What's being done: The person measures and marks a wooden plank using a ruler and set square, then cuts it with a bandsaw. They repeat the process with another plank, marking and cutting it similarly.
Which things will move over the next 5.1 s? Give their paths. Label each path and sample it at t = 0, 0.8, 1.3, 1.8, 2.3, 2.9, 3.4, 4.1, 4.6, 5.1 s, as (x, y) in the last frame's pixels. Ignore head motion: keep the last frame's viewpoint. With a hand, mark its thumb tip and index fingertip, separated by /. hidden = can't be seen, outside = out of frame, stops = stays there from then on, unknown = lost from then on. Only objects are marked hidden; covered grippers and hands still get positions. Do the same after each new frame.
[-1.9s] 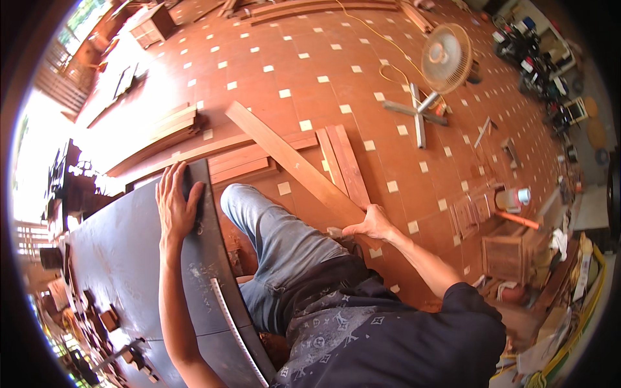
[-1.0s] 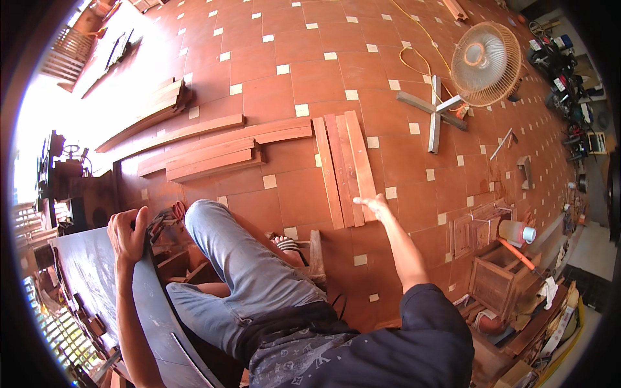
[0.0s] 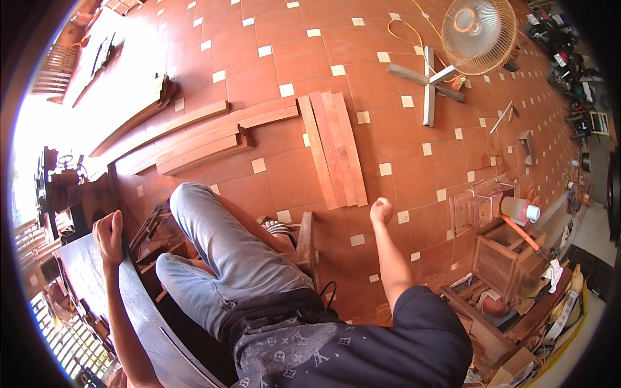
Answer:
left hand: (117, 210)/(112, 230) (133, 216)/(126, 220) (143, 223)/(142, 232) (175, 185)/(172, 189) (219, 6)/(215, 15) outside outside outside outside outside
right hand: (379, 201)/(377, 202) (315, 215)/(318, 219) (334, 173)/(338, 180) (381, 100)/(380, 110) (363, 17)/(360, 23) outside outside outside outside/(465, 2) outside

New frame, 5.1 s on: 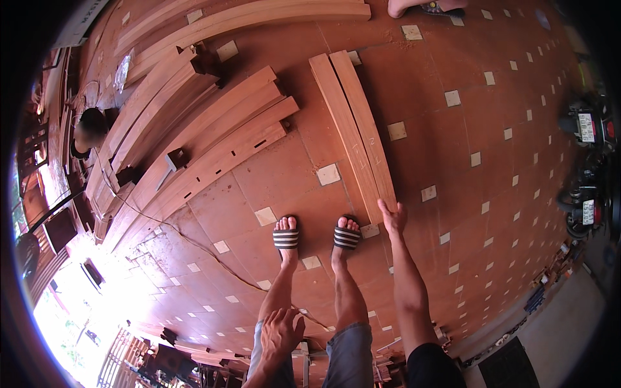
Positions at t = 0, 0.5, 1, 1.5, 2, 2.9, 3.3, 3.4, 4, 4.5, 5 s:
slotted wooden plank: (367, 128) (366, 121) (377, 216) (241, 340) (196, 340) outside outside outside outside stops
slotted wooden plank: (346, 134) (348, 127) (352, 218) hidden hidden outside outside outside outside stops
left hand: (301, 319)/(296, 313) (308, 316)/(302, 310) (272, 348)/(271, 340) (265, 376)/(266, 368) (226, 383)/(229, 377) (225, 384)/(227, 381) outside outside outside outside outside
right hand: (378, 201)/(401, 201) (369, 200)/(399, 184) (343, 256)/(369, 225) (205, 336)/(193, 313) (177, 346)/(167, 333) outside outside outside outside outside outside

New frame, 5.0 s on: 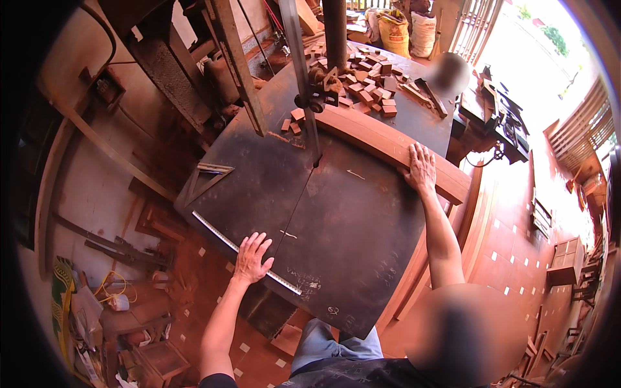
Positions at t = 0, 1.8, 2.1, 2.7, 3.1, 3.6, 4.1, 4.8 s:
slotted wooden plank: (390, 142) (327, 234) (316, 232) stops
steel ruler: (244, 255) (244, 255) (244, 255) (244, 255) (244, 255) (232, 234) (231, 194) (235, 195)
blue ballpoint pen: (211, 172) (211, 172) (211, 172) (211, 172) (211, 172) (209, 172) (287, 219) (295, 222)
left hand: (273, 260)/(269, 239) (278, 269)/(276, 252) (286, 266)/(283, 246) (276, 267)/(279, 253) (266, 258)/(267, 247) (261, 255)/(261, 252) (254, 195)/(254, 193) (250, 197)/(251, 195)
right hand: (400, 169)/(413, 144) (341, 249)/(349, 228) (278, 219)/(292, 203) (282, 201)/(304, 208) (226, 175)/(231, 172) (226, 171)/(227, 172) (295, 201)/(297, 197) (298, 208)/(300, 208)

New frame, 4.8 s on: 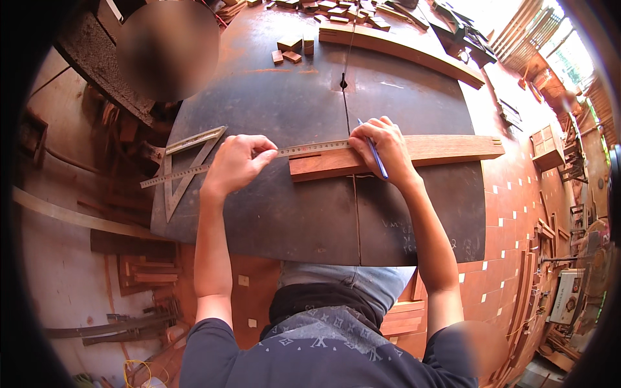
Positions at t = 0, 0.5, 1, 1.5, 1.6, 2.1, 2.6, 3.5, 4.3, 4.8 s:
slotted wooden plank: (403, 151) (403, 151) (403, 151) (403, 151) (403, 151) (403, 151) (403, 151) (389, 153) (306, 192) (298, 193)
steel ruler: (250, 158) (249, 161) (250, 161) (245, 163) (244, 162) (244, 160) (244, 160) (163, 193) (288, 176) (335, 180)
blue ballpoint pen: (374, 150) (373, 151) (372, 150) (340, 131) (338, 132) (335, 134) (337, 134) (471, 144) (445, 195) (468, 193)
left hand: (273, 154)/(270, 153) (286, 150)/(278, 152) (285, 150)/(278, 152) (287, 149)/(280, 152) (288, 149)/(281, 153) (289, 150)/(282, 153) (290, 148)/(282, 150) (196, 163)/(190, 152) (327, 169)/(319, 169) (386, 176)/(381, 174)
right hand: (353, 140)/(355, 139) (351, 140)/(355, 140) (353, 140)/(355, 139) (314, 143)/(314, 145) (314, 144)/(314, 145) (315, 145)/(314, 146) (315, 145)/(315, 145) (459, 126)/(461, 135) (423, 170)/(432, 157) (440, 172)/(437, 166)

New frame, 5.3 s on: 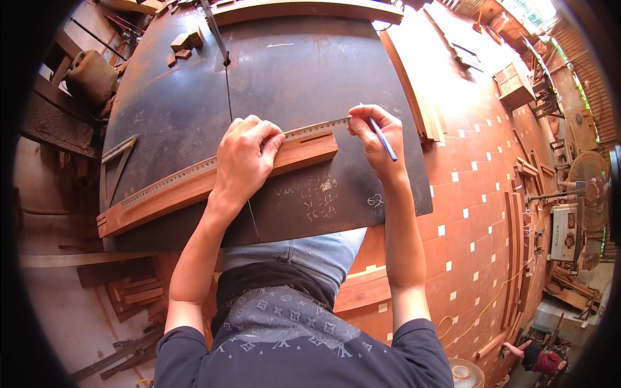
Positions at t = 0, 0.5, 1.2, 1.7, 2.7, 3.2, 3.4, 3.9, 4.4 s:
steel ruler: (231, 155) (234, 157) (233, 155) (233, 154) (235, 210) (246, 207) stops
blue ballpoint pen: (380, 135) (403, 126) (359, 121) (357, 121) (388, 141) (367, 161) (356, 168) (255, 215) (325, 188)
metal triangular set square: (115, 166) (115, 166) (115, 166) (115, 166) (115, 166) (124, 162) (104, 155) (156, 216) (275, 157)
right hand: (351, 118)/(348, 115) (371, 104)/(366, 97) (329, 126)/(332, 126) (328, 126)/(329, 126) (362, 132)/(361, 128) (342, 137)/(334, 132) (334, 145)/(324, 134) (218, 200)/(226, 170) (316, 166)/(314, 164)

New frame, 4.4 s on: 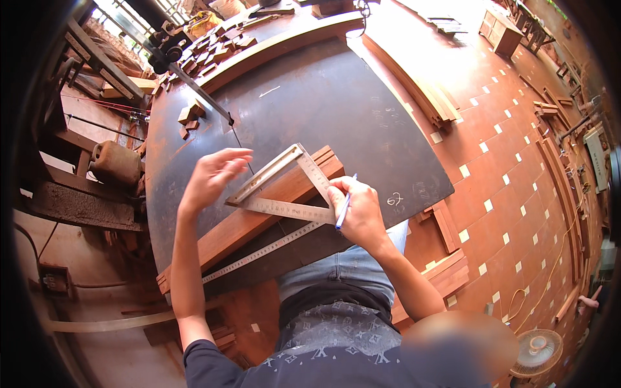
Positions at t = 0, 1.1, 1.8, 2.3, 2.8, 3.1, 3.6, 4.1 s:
slotted wooden plank: (250, 219) (250, 219) (250, 219) (250, 219) (250, 219) (250, 219) (250, 219) (260, 209)
blue ballpoint pen: (345, 204) (361, 158) (347, 157) (352, 153) (355, 148) (362, 180) (243, 206) (215, 207)
metal triangular set square: (293, 191) (308, 195) (311, 194) (311, 194) (311, 193) (226, 231) (213, 248) (207, 252)
left hand: (243, 164)/(248, 153) (292, 170)/(290, 155) (292, 170)/(292, 155) (292, 170)/(291, 154) (293, 171)/(291, 154) (205, 189)/(217, 175) (168, 249)/(148, 250) (172, 260)/(183, 262)
right hand: (330, 187)/(330, 186) (335, 152)/(336, 153) (327, 158)/(329, 157) (328, 156)/(329, 156) (333, 150)/(335, 150) (320, 160)/(310, 159) (218, 219)/(220, 202) (206, 221)/(203, 211)

